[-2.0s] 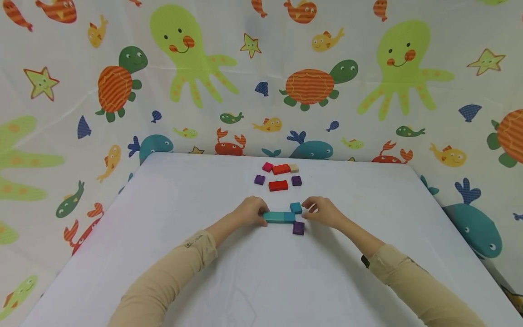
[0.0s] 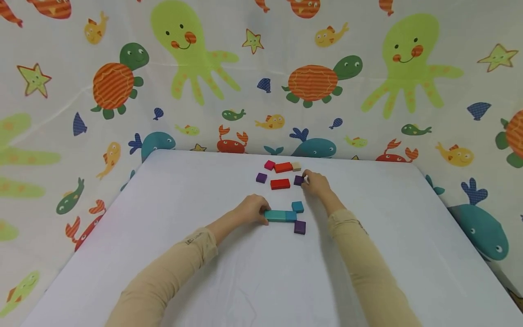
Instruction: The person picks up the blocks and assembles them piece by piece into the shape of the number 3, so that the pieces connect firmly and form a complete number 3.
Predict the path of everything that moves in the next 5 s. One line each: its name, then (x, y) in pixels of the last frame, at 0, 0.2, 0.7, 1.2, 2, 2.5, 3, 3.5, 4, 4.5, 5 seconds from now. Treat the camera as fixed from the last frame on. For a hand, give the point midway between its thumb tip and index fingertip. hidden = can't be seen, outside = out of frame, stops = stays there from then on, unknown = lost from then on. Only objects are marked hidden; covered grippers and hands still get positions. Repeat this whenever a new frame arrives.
purple square block: (299, 181) (299, 181) (299, 182) (299, 181) (296, 192) (297, 198) (299, 205) (302, 217) (300, 229) (299, 238) (297, 241)
right hand: (299, 181) (299, 183) (299, 184) (299, 184) (296, 195) (297, 202) (300, 210) (303, 221) (302, 235) (301, 243) (299, 244)

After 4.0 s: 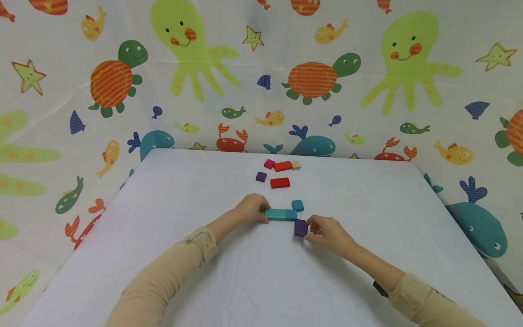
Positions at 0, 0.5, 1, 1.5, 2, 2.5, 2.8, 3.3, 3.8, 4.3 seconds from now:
purple square block: (302, 228) (300, 237) (299, 239) stops
right hand: (302, 234) (301, 242) (299, 243) stops

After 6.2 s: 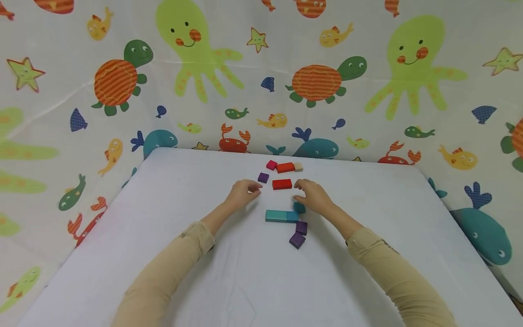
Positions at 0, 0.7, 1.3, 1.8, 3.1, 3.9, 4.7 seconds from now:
left hand: (257, 190) (254, 178) (256, 176) (257, 176) (258, 181) (256, 182) (264, 183)
right hand: (290, 193) (286, 184) (282, 184) stops

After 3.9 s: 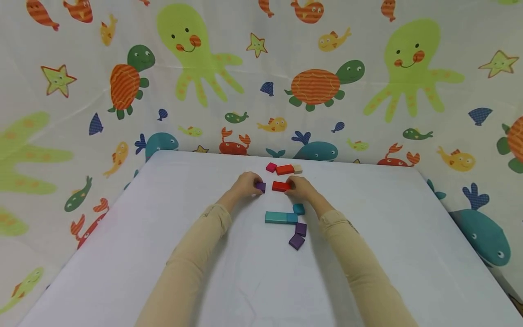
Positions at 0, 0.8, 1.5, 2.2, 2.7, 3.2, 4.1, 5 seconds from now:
purple square block: (260, 187) (268, 187) (266, 193) (264, 214) (263, 227) (260, 231) (259, 235) (259, 238)
red rectangular block: (282, 186) (284, 186) (283, 193) (284, 213) (283, 222) (281, 232) (277, 242) (278, 244)
left hand: (257, 188) (265, 188) (264, 195) (262, 216) (261, 229) (257, 234) (255, 238) (256, 241)
right hand: (281, 188) (283, 187) (283, 196) (284, 218) (285, 228) (282, 236) (277, 246) (278, 249)

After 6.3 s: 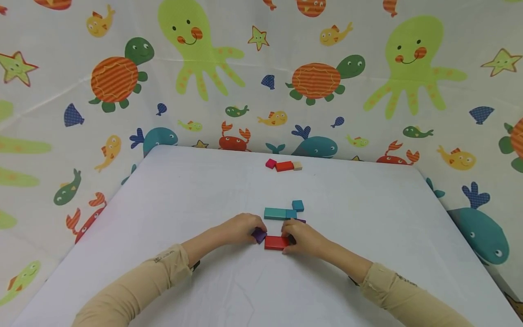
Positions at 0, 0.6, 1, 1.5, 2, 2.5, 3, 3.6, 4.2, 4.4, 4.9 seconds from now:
left hand: (257, 238) (255, 237) (257, 240) (259, 227) (260, 209) (263, 212) (266, 215) stops
right hand: (277, 247) (278, 248) (276, 247) (279, 235) (286, 212) (293, 215) (298, 226) (298, 226) (300, 217) (299, 209) (295, 193)

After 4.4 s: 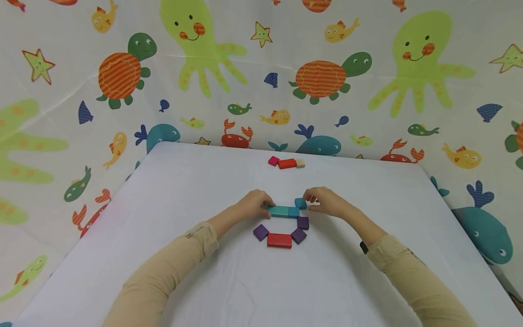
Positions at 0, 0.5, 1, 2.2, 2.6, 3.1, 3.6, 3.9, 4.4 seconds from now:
right hand: (302, 207) (298, 191) (297, 188) (299, 195) (295, 183) (300, 167) (299, 162) (293, 162) (293, 166)

